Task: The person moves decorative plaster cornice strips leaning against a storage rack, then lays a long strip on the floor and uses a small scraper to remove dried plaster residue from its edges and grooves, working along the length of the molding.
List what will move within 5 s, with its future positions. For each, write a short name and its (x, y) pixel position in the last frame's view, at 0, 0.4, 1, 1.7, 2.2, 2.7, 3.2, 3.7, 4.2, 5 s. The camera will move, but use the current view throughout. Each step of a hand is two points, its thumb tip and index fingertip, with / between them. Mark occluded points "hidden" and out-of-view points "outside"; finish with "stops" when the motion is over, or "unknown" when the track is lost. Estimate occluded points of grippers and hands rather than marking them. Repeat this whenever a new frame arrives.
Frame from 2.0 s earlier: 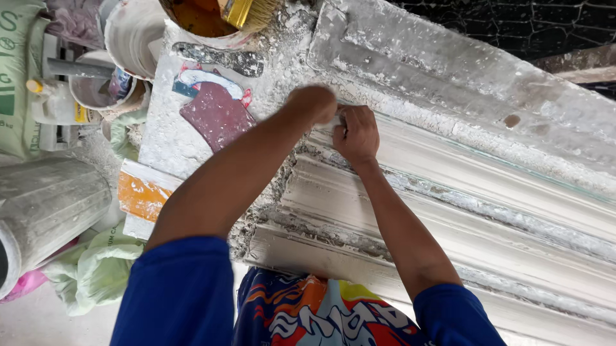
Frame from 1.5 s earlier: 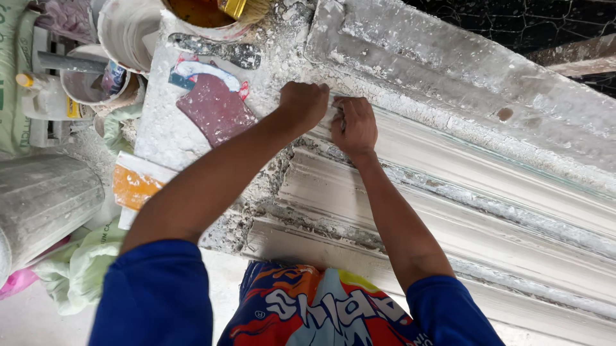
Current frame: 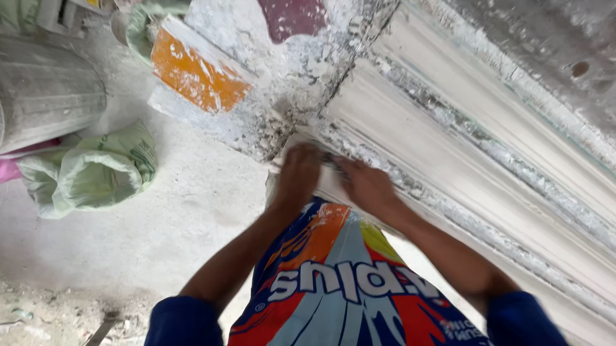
small metal scraper: (329, 160) (355, 155) (325, 141) (334, 155) (476, 251) (566, 305) outside outside outside outside
left hand: (310, 163)/(311, 146) (344, 183)/(345, 174) (304, 148)/(307, 134) (314, 144)/(332, 144) (470, 240)/(470, 239) (562, 296)/(559, 293) outside outside outside outside
right hand: (342, 180)/(337, 157) (338, 214)/(351, 181) (403, 234)/(424, 249) (399, 226)/(438, 246) (406, 245)/(430, 249) (489, 323)/(502, 324) outside outside outside outside

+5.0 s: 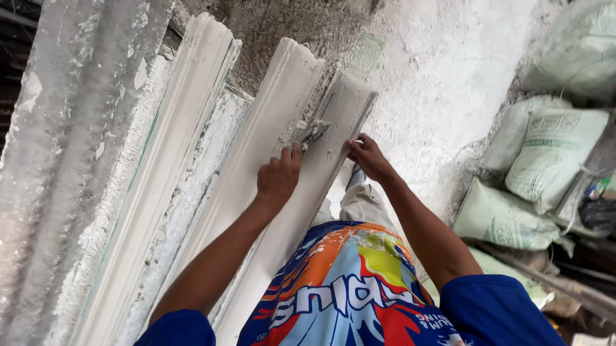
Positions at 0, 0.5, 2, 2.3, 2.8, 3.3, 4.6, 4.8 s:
small metal scraper: (308, 136) (313, 115) (372, 74) (359, 67) (355, 62) (341, 57) (290, 14) (266, 23)
left hand: (297, 154)/(299, 138) (307, 126)/(306, 114) (282, 122)/(254, 117) (281, 127)/(255, 122) (280, 129)/(254, 122) (277, 128)/(251, 120) (265, 117)/(238, 112) (216, 99)/(184, 95)
right hand: (344, 134)/(341, 133) (336, 137)/(331, 136) (385, 78)/(375, 71) (372, 73)/(363, 66) (364, 66)/(356, 58) (345, 60)/(335, 52) (310, 20)/(311, 22) (281, 30)/(280, 29)

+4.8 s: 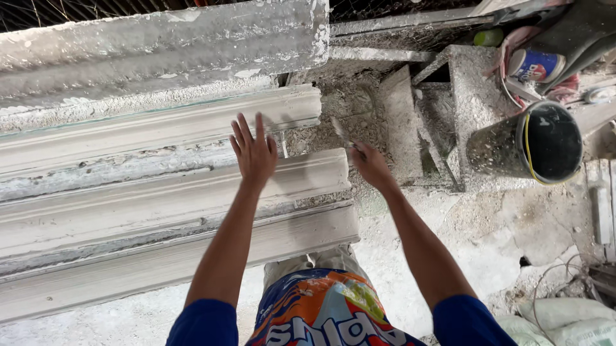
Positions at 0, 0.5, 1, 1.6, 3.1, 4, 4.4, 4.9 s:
small metal scraper: (346, 137) (327, 133) (334, 125) (331, 113) (300, 80) outside outside outside
left hand: (273, 139)/(259, 117) (264, 96)/(251, 77) (264, 99)/(251, 79) (266, 102)/(253, 81) (257, 85)/(245, 76) outside outside outside
right hand: (351, 150)/(350, 148) (336, 146)/(335, 146) (337, 133)/(338, 140) (334, 119)/(337, 129) (308, 97)/(311, 100) outside outside outside

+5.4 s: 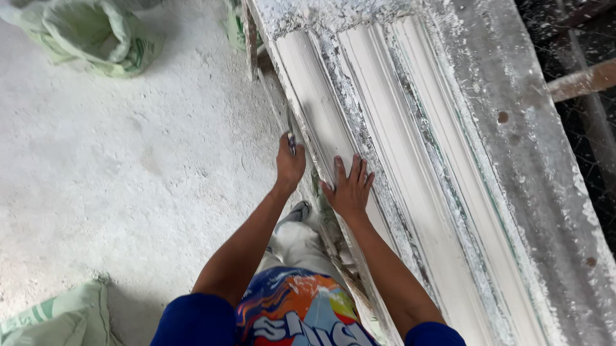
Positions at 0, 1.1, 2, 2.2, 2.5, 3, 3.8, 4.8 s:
small metal scraper: (291, 135) (303, 108) (306, 109) (293, 79) (291, 75) (282, 52) (252, 118) (287, 81)
left hand: (298, 142)/(288, 130) (316, 138)/(298, 123) (314, 116)/(293, 102) (307, 108)/(291, 96) (304, 102)/(287, 90) (289, 62)/(275, 56) (252, 134)/(245, 126) (267, 75)/(275, 84)
right hand: (322, 185)/(340, 160) (325, 153)/(334, 129) (322, 148)/(333, 126) (322, 147)/(333, 125) (323, 147)/(333, 125) (321, 141)/(331, 120) (319, 145)/(328, 125) (327, 232)/(353, 240)

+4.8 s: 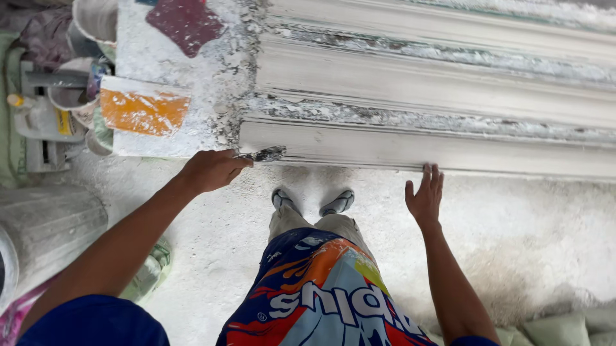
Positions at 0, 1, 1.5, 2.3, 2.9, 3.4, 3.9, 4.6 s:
small metal scraper: (260, 155) (416, 166) (437, 163) (553, 175) (591, 178) (588, 173) outside outside
left hand: (247, 172)/(257, 166) (399, 179)/(406, 176) (423, 176)/(432, 169) (537, 187)/(544, 183) (576, 190)/(572, 188) (582, 186)/(581, 181) outside outside
right hand: (407, 181)/(427, 162) (424, 183)/(442, 164) (489, 196)/(507, 181) (545, 187)/(565, 174) (592, 188)/(615, 176) outside outside outside

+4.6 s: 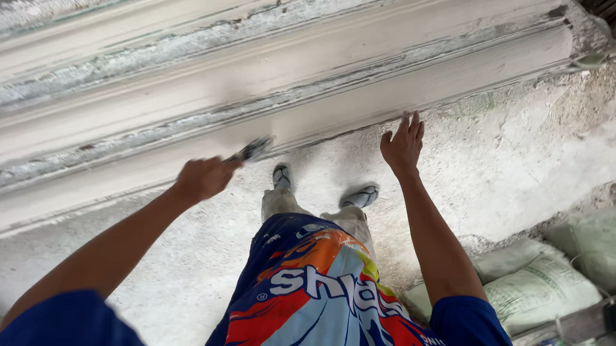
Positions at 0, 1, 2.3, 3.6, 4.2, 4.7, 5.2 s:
small metal scraper: (246, 153) (374, 121) (553, 67) (182, 272) (20, 300) outside outside
left hand: (239, 171)/(249, 161) (366, 141)/(375, 131) (538, 89)/(545, 78) (193, 278)/(187, 272) (16, 300)/(27, 297) outside outside
right hand: (387, 133)/(405, 110) (468, 115)/(480, 86) (534, 88)/(530, 84) (221, 232)/(226, 226) (39, 296)/(21, 287) outside outside

